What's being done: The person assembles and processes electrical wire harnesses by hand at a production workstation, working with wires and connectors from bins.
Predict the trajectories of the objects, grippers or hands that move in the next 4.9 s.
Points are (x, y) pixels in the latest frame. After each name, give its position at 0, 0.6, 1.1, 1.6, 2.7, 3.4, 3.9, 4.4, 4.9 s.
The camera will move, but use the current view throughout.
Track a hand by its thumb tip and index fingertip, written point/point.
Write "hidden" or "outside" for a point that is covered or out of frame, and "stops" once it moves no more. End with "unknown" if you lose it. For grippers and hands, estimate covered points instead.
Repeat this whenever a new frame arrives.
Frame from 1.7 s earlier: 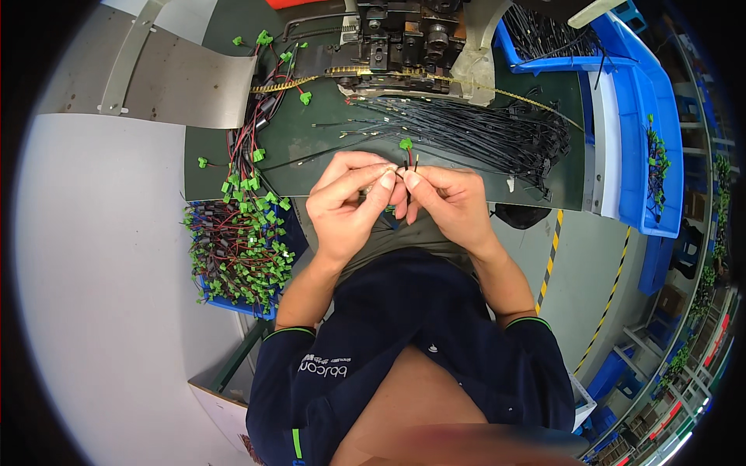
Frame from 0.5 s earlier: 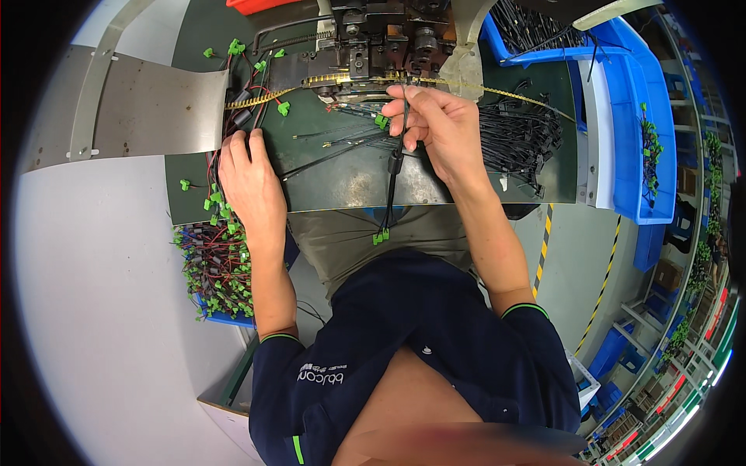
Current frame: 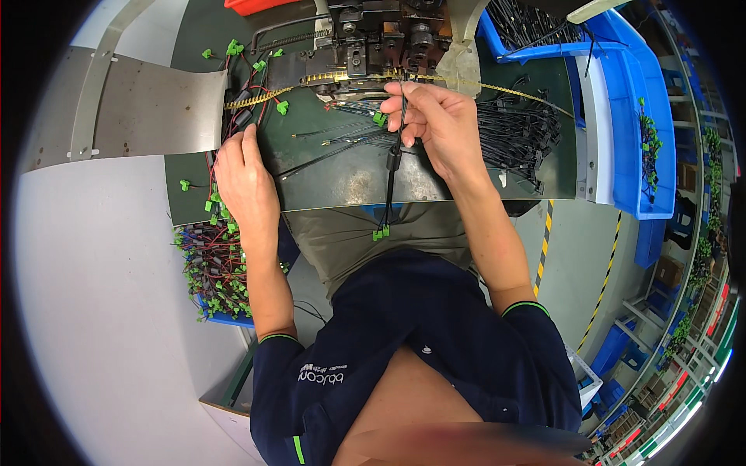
wire harness with green connectors: (394, 161) (403, 177) (549, 215) hidden hidden hidden hidden hidden hidden
wire harness with green connectors: hidden (208, 180) (176, 214) (227, 233) (309, 219) (358, 233) (364, 212) stops
black wire lead: hidden hidden hidden hidden (554, 101) (584, 158) (410, 227) (390, 208) (382, 211)
left hand: (253, 154)/(250, 125) (215, 176)/(200, 177) (148, 226)/(153, 205) (207, 224)/(202, 209) (317, 214)/(308, 206) (332, 200)/(327, 191) (343, 190)/(345, 177) (364, 197)/(364, 183) (357, 195)/(360, 181)
right hand: (410, 86)/(389, 89) (429, 111)/(403, 115) (638, 190)/(612, 186) (713, 185)/(711, 168) (545, 111)/(548, 98) (574, 158)/(563, 144) (405, 231)/(401, 226) (390, 198)/(390, 188) (380, 202)/(377, 197)

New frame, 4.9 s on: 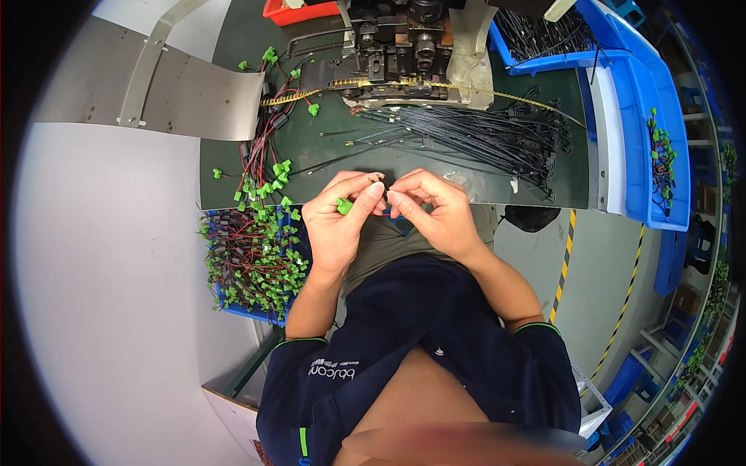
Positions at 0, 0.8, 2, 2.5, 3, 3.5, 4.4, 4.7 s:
left hand: (374, 189)/(377, 176) (383, 190)/(385, 181) (378, 192)/(380, 181) (383, 197)/(383, 187) (380, 195)/(379, 184) (378, 196)/(380, 185) (387, 200)/(391, 184) (387, 201)/(391, 185)

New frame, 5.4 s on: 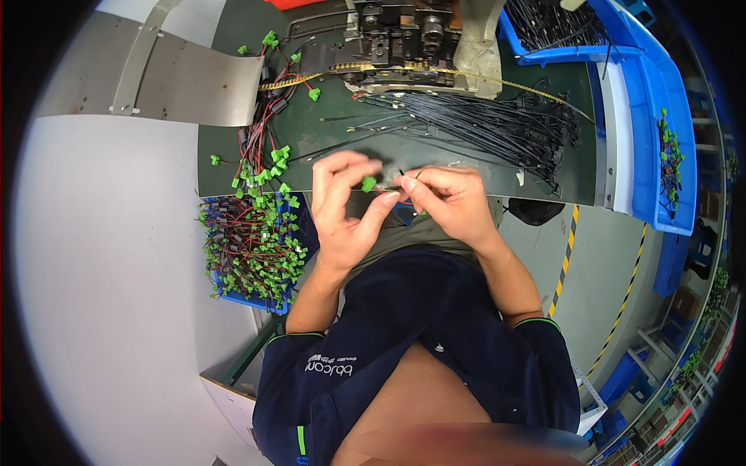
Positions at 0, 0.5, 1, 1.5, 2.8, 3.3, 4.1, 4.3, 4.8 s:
wire harness with green connectors: (402, 193) (423, 191) (422, 152) (419, 151) (716, 251) hidden hidden hidden hidden
black wire lead: (413, 212) (415, 204) (427, 176) (426, 175) hidden hidden hidden hidden hidden
wire harness with green connectors: hidden hidden hidden hidden (265, 250) (242, 207) (359, 175) (368, 178) (390, 187)
black wire lead: hidden hidden hidden hidden hidden hidden (488, 147) (454, 173) (434, 197)
left hand: (396, 191)/(383, 176) (311, 141)/(313, 114) (286, 131)/(287, 100) (291, 129)/(292, 103) (259, 248)/(263, 250) (197, 197)/(217, 165) (339, 164)/(341, 155) (346, 164)/(346, 153) (384, 178)/(379, 168)
right hand: (404, 186)/(397, 183) (420, 155)/(415, 162) (431, 85)/(419, 91) (430, 81)/(418, 85) unknown

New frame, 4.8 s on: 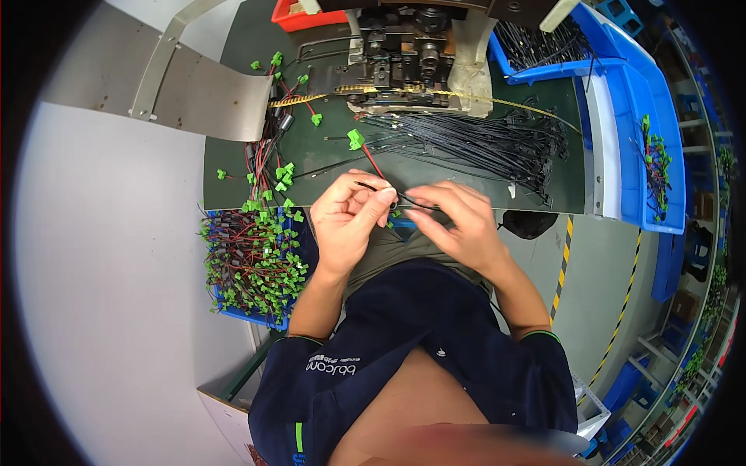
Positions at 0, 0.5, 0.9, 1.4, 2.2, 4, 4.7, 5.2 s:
wire harness with green connectors: (390, 200) (394, 203) (397, 198) (403, 193) (404, 198) (403, 196) (403, 194) (407, 200)
black wire lead: (431, 210) (410, 217) (414, 220) (419, 226) (415, 216) (407, 224) (412, 203) (411, 207)
left hand: (385, 192)/(381, 183) (389, 200)/(390, 190) (391, 197)/(398, 186) (394, 195)/(396, 179) (399, 193)/(396, 189) stops
right hand: (415, 213)/(420, 198) (405, 206)/(404, 203) (409, 200)/(407, 199) (414, 202)/(414, 204) (415, 198)/(414, 196) (404, 206)/(401, 213) (407, 200)/(402, 201) (408, 207)/(406, 201)

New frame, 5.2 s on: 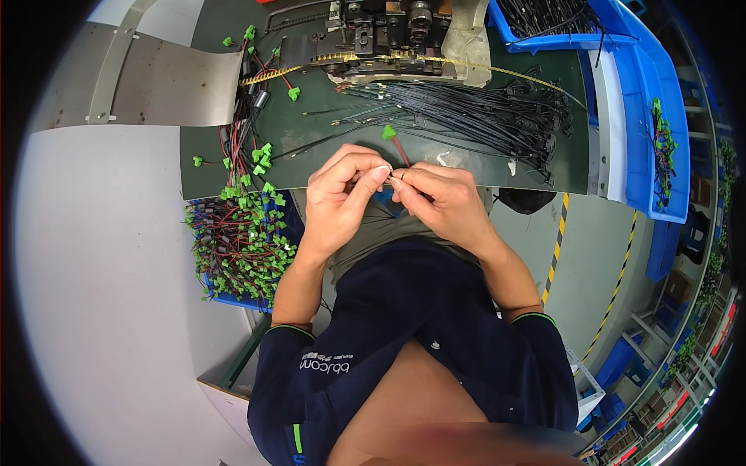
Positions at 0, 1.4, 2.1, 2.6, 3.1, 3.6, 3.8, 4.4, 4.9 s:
wire harness with green connectors: (396, 179) (399, 179) (399, 180) (411, 177) (412, 148) (410, 141) (411, 140) (409, 142) (470, 207)
black wire lead: (401, 186) (403, 186) (404, 187) (404, 205) (401, 184) (398, 178) (399, 177) (398, 179) (446, 216)
wire harness with green connectors: hidden hidden hidden hidden hidden hidden hidden (258, 101) (195, 193)
left hand: (381, 171)/(386, 165) (384, 179)/(386, 167) (387, 177)/(389, 165) (333, 151)/(333, 138) (278, 111)/(272, 91) (278, 113)/(275, 95) (277, 113)/(275, 97) (263, 114)/(258, 102) (182, 202)/(170, 196)
right hand: (398, 187)/(396, 180) (397, 184)/(391, 189) (400, 183)/(394, 188) (410, 162)/(397, 170) (420, 79)/(403, 92) (415, 69)/(399, 76) (416, 68)/(400, 75) (414, 66)/(397, 72) (524, 167)/(492, 173)

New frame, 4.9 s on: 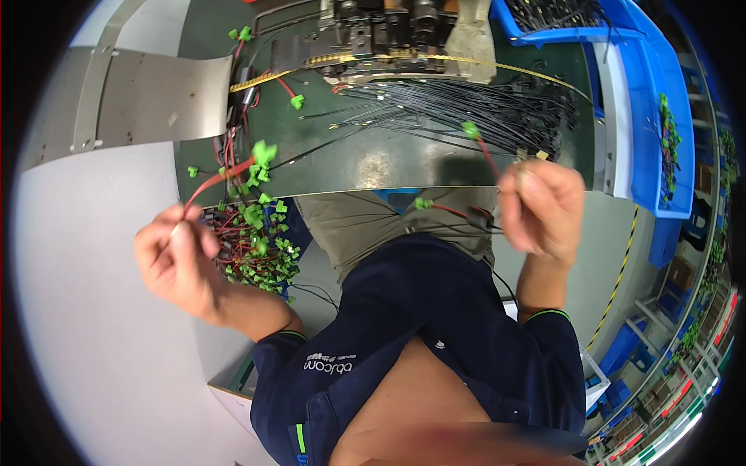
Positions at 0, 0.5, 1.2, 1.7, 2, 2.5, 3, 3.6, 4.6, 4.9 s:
wire harness with green connectors: (192, 212) (272, 224) (359, 198) (368, 190) (379, 185) (376, 189) (373, 189) (384, 182) (390, 186) (390, 175)
black wire lead: hidden hidden hidden (482, 92) (600, 106) (420, 198) (395, 198) (393, 199) (397, 190) (400, 181)
left hand: (180, 222)/(167, 217) (255, 227)/(262, 217) (344, 204)/(331, 186) (347, 181)/(336, 165) (345, 174)/(339, 160) (350, 171)/(352, 156) (363, 181)/(364, 167) (374, 186)/(371, 171) (378, 176)/(383, 163) (381, 170)/(385, 155)

